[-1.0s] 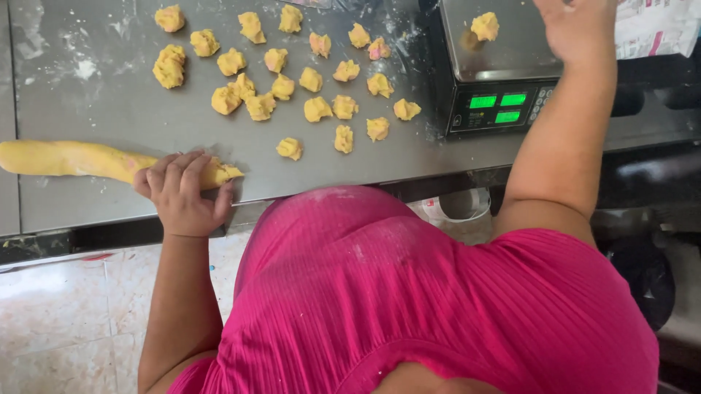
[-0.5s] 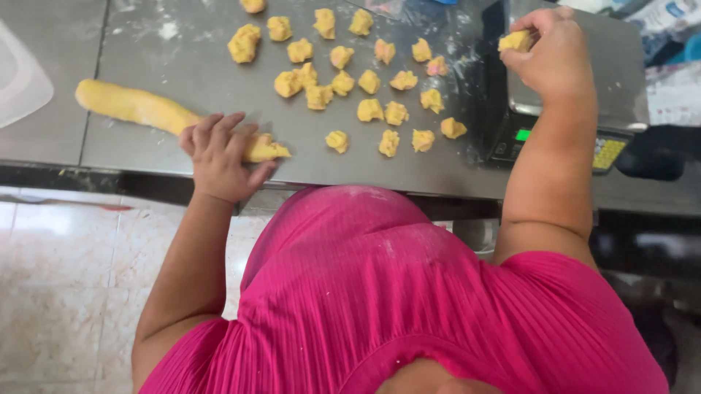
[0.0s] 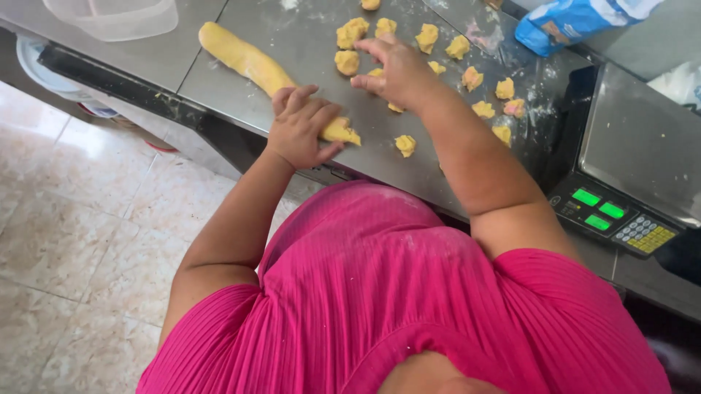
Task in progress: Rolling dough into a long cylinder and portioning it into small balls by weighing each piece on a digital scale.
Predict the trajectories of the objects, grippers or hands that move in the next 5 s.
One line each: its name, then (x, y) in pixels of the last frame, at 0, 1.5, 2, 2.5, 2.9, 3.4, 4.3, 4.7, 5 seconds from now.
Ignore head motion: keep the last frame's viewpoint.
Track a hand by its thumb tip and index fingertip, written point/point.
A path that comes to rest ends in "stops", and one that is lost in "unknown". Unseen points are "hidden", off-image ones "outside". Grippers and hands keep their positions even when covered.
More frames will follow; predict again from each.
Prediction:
long yellow dough roll: (274, 82) (281, 77) (303, 63) (298, 62) (278, 77) (262, 73) (270, 73) (279, 71) (286, 73)
small yellow dough piece: hidden (648, 101) (684, 119) (661, 107) (511, 66) (373, 105) stops
small yellow dough piece: hidden hidden hidden hidden hidden hidden (625, 87) (633, 139) (630, 136)
left hand: (345, 144)/(340, 111) (352, 133)/(338, 120) (368, 130)/(349, 110) (364, 127)/(347, 109) (349, 139)/(339, 110) (337, 130)/(316, 92) (333, 133)/(330, 112) (337, 131)/(334, 116) (347, 136)/(336, 107)
right hand: (353, 83)/(355, 49) (659, 93)/(674, 69) unknown

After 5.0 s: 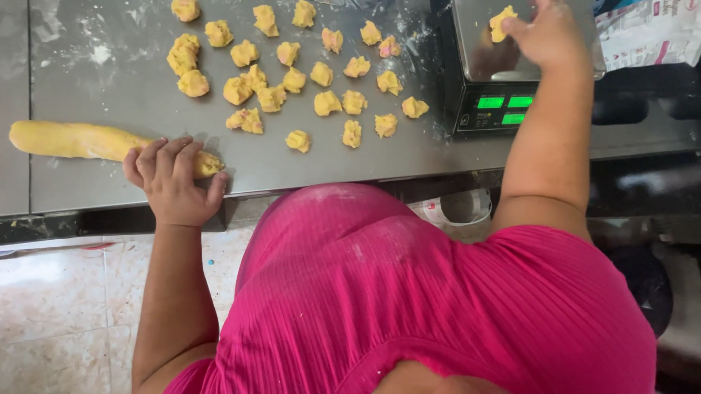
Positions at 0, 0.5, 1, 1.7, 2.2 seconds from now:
long yellow dough roll: (115, 144) (107, 152) (101, 156) (100, 153) (103, 146)
small yellow dough piece: (502, 23) outside (197, 116) stops
small yellow dough piece: hidden hidden hidden (211, 158) outside
left hand: (223, 170)/(198, 146) (220, 176)/(191, 147) (197, 185)/(171, 154) (192, 173)/(182, 157) (194, 170)/(184, 159)
right hand: (507, 24)/(526, 4) (396, 21)/outside (206, 140)/(184, 103) (219, 168)/(209, 148) outside

